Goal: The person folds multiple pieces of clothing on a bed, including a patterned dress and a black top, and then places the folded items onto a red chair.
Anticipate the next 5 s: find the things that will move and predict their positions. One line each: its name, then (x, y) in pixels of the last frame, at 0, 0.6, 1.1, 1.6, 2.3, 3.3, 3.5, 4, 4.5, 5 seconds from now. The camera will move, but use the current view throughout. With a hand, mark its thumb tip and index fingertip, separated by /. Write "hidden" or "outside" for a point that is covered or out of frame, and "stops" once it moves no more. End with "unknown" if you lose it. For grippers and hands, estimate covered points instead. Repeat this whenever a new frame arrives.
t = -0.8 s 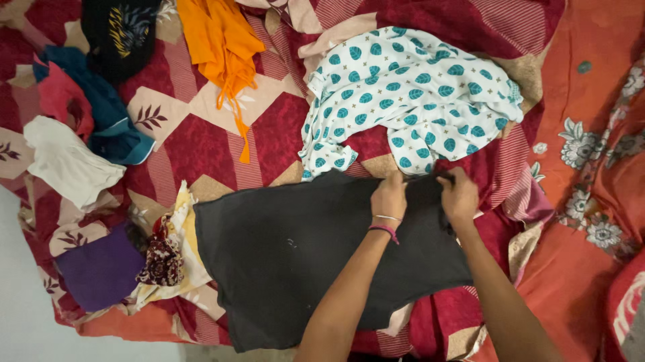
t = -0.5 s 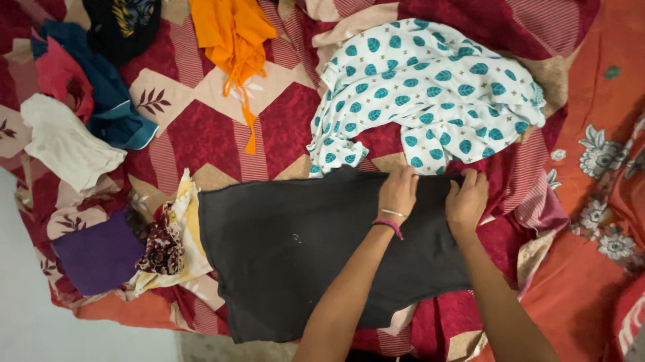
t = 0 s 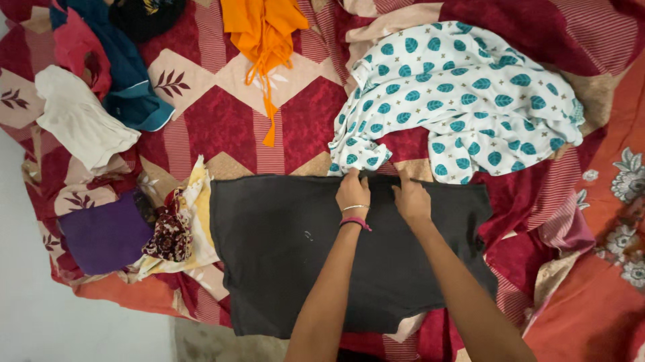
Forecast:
black top: (351, 249) (342, 253) (349, 257) (347, 261) (358, 264) (346, 265) (336, 279) (328, 283) (334, 278) (334, 273)
left hand: (365, 178)/(357, 172) (404, 219)/(385, 194) (444, 274)/(441, 243) (441, 320)/(438, 294) (408, 339)/(394, 310) (319, 353)/(318, 343) (286, 340)/(279, 316) (264, 335)/(249, 313) (257, 338)/(262, 323) (257, 340)/(262, 324)
right hand: (393, 188)/(401, 172) (421, 224)/(438, 198) (453, 285)/(477, 264) (486, 304)/(514, 302) (431, 320)/(446, 297) (351, 351)/(354, 341) (308, 333)/(312, 312) (266, 339)/(266, 310) (277, 352)/(267, 326) (284, 350)/(266, 330)

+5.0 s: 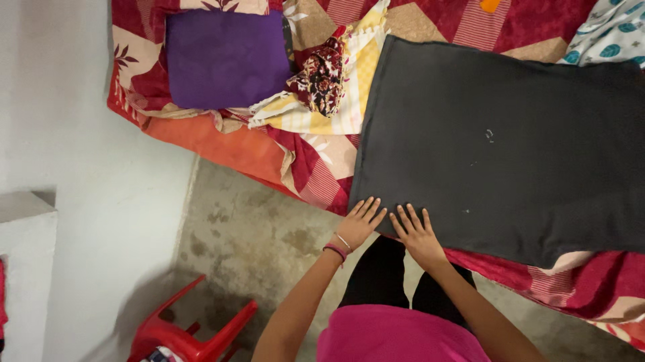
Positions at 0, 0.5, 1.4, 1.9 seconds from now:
black top: (534, 155) (529, 149) (513, 144) (526, 147)
left hand: (373, 224)/(385, 208) (367, 213)/(376, 200) (361, 150)/(351, 145) (455, 198)/(457, 180)
right hand: (409, 238)/(393, 213) (432, 224)/(423, 207) (460, 172)/(464, 168) (511, 223)/(522, 205)

